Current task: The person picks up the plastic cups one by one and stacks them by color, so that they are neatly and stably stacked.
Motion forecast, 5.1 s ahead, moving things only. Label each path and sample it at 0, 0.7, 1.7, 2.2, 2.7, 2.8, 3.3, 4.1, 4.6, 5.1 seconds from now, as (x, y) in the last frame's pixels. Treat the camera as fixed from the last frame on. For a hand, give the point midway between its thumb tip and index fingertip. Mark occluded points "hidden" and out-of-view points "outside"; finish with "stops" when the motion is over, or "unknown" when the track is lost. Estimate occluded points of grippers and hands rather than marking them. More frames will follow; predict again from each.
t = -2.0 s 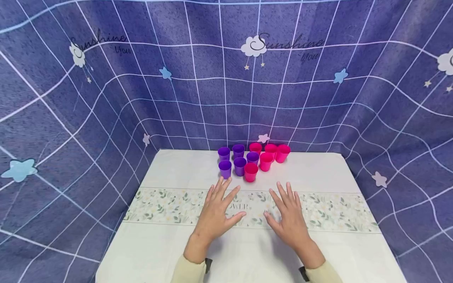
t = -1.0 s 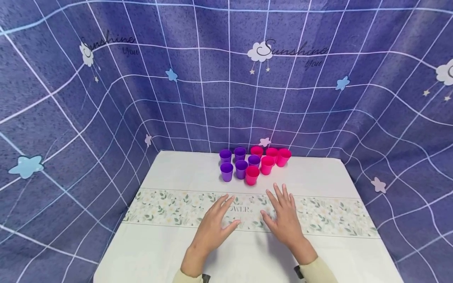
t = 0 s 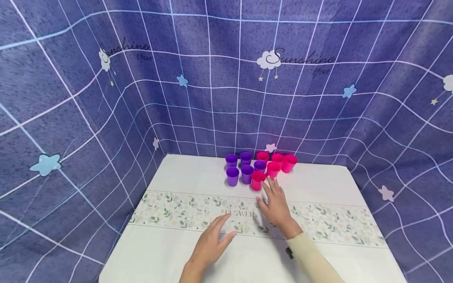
pink plastic cup: (258, 180) (258, 180) (257, 181) (255, 187) (249, 194) (247, 197) (235, 209) (225, 218) stops
left hand: (228, 221) (220, 225) (217, 230) (219, 228) (225, 222) (226, 220) (225, 215) (222, 217) stops
right hand: (255, 190) (250, 180) (251, 180) (249, 184) (241, 192) (238, 195) (226, 207) (223, 211) (236, 205) (248, 195)

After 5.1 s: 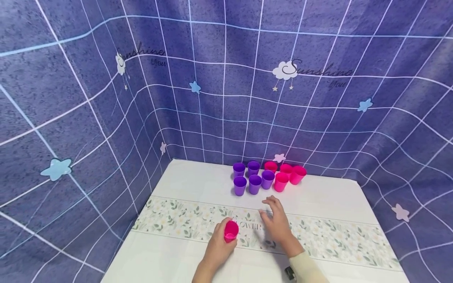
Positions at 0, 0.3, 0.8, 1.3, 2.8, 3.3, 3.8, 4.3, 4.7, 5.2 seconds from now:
pink plastic cup: (281, 182) (281, 182) (281, 182) (280, 180) (273, 191) (256, 201) (243, 209) (235, 221) (232, 225) (230, 228)
right hand: (256, 206) (264, 195) (271, 185) (272, 179) (265, 188) (250, 197) (238, 204) (228, 216) (221, 227) (220, 230)

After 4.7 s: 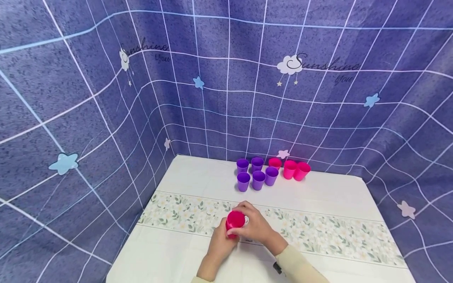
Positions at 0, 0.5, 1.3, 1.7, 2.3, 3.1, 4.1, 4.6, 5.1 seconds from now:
pink plastic cup: (302, 171) (302, 171) (302, 171) (302, 171) (302, 171) (301, 169) (296, 177) (285, 179) (276, 183)
right hand: (225, 222) (224, 225) (249, 201) (261, 191) (274, 183) (293, 174) (294, 177) (284, 182) (272, 179)

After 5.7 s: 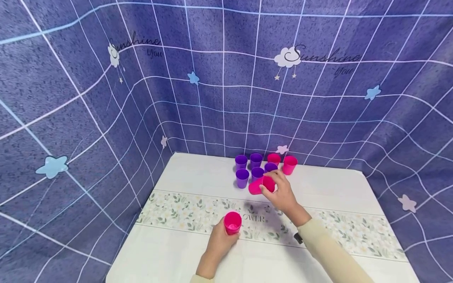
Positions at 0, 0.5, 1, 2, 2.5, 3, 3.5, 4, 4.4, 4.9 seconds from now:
pink plastic cup: (261, 186) (250, 194) (242, 205) (233, 221) stops
right hand: (258, 181) (249, 187) (239, 199) (222, 219) (222, 220) (221, 219) (237, 212) (258, 191) (271, 178) (283, 167)

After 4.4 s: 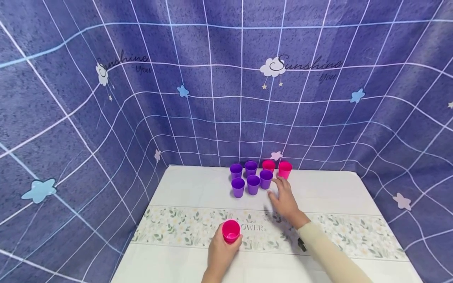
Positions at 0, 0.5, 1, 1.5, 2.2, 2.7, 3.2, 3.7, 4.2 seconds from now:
pink plastic cup: (285, 170) (285, 170) (284, 171) (285, 177) (275, 192) (267, 199) (257, 204) (249, 210) (243, 221)
right hand: (266, 185) (277, 173) (282, 175) (278, 180) (264, 192) (254, 198) (244, 204) (237, 209) (231, 218)

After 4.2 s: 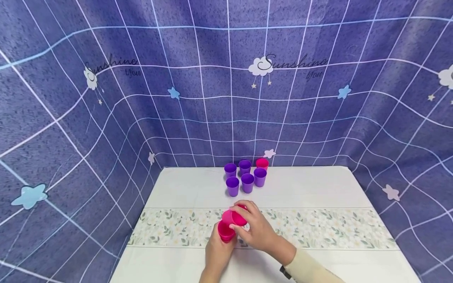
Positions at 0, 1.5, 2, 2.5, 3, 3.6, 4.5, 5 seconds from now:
pink plastic cup: (234, 218) (227, 228) stops
right hand: (225, 217) (214, 227) (213, 229) (220, 225) (230, 217) (240, 206) (250, 190) (255, 185)

